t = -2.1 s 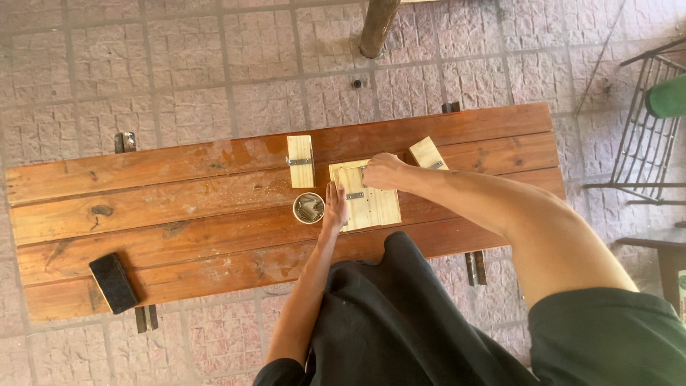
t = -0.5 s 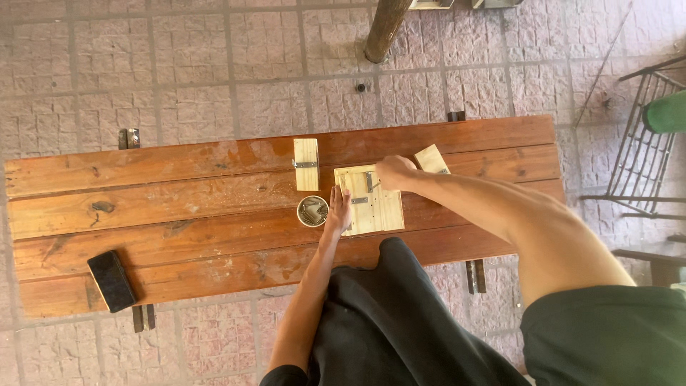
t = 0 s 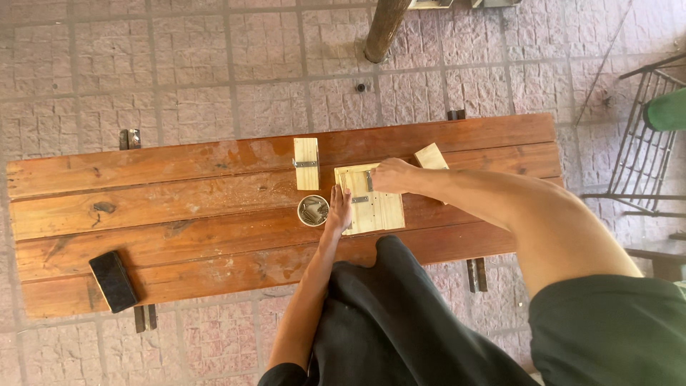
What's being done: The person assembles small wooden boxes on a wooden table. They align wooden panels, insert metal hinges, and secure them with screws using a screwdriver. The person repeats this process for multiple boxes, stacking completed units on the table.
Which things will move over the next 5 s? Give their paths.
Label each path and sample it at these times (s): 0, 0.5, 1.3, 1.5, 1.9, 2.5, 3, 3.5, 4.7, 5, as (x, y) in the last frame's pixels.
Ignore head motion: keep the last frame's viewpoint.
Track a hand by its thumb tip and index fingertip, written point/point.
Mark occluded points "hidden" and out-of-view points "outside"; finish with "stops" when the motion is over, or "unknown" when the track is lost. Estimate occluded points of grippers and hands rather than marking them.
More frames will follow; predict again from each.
black and yellow screwdriver: (374, 175) (379, 180) (382, 183) (379, 185) (385, 186) (388, 188) (370, 176) hidden (380, 206) (378, 206)
left hand: (350, 195)/(346, 187) (346, 197)/(347, 185) (350, 196)/(346, 187) (348, 197)/(346, 187) (344, 201)/(346, 187) (347, 195)/(343, 190) (347, 199)/(344, 189) (346, 201)/(346, 188) (310, 214)/(312, 210) (317, 218)/(315, 214)
right hand: (383, 179)/(388, 186) (387, 178)/(390, 175) (397, 184)/(400, 190) (388, 180)/(393, 187) (384, 186)/(397, 196) (390, 189)/(398, 197) (379, 187)/(384, 190) (372, 188)/(377, 187) (385, 221)/(390, 214) (383, 222)/(389, 214)

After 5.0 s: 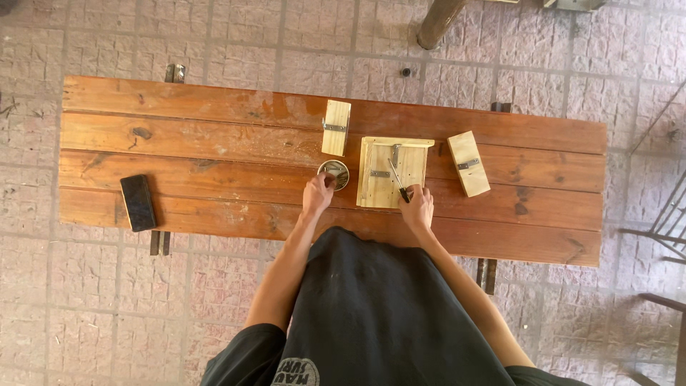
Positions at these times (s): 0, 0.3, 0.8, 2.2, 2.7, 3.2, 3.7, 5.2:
black and yellow screwdriver: (400, 186) (397, 188) (398, 189) (398, 197) (398, 197) (398, 197) (398, 197) (412, 139)
small metal screw: hidden hidden hidden (398, 174) (400, 156) (394, 152) (397, 151) hidden
left hand: (336, 182)/(336, 179) (334, 176)/(336, 174) (336, 174)/(332, 174) (398, 177)/(396, 174) (366, 153)/(368, 142) (367, 153)/(367, 137) (369, 151)/(367, 136) (423, 141)/(417, 135)
right hand: (401, 199)/(408, 192) (398, 202)/(402, 194) (400, 207)/(402, 205) (402, 176)/(403, 174) (398, 158)/(399, 154) (391, 156)/(393, 153) (394, 154)/(397, 164) (410, 142)/(418, 138)

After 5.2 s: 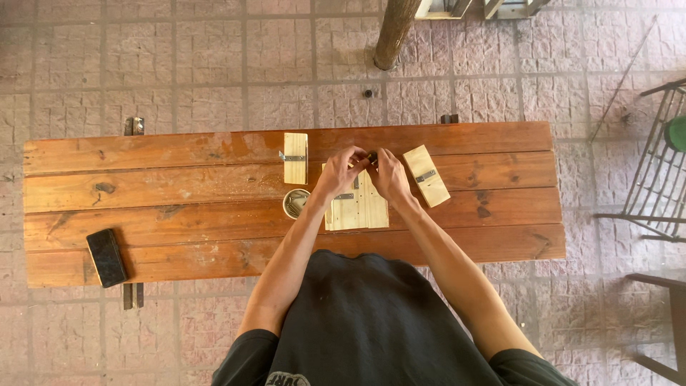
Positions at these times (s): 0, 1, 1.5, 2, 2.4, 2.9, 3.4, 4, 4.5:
left hand: (373, 162)/(368, 156) (372, 162)/(369, 152) (363, 161)/(370, 157) (361, 161)/(365, 159) (362, 160)/(364, 151) (362, 163)/(371, 155) (367, 161)/(368, 156) (352, 165)/(364, 154) (345, 152)/(347, 143)
right hand: (365, 163)/(372, 159) (361, 163)/(369, 160) (357, 170)/(363, 167) (352, 171)/(361, 163) (352, 165)/(358, 165) (352, 167)/(361, 166) (356, 168)/(360, 174) (351, 170)/(358, 167) (361, 174)/(366, 168)

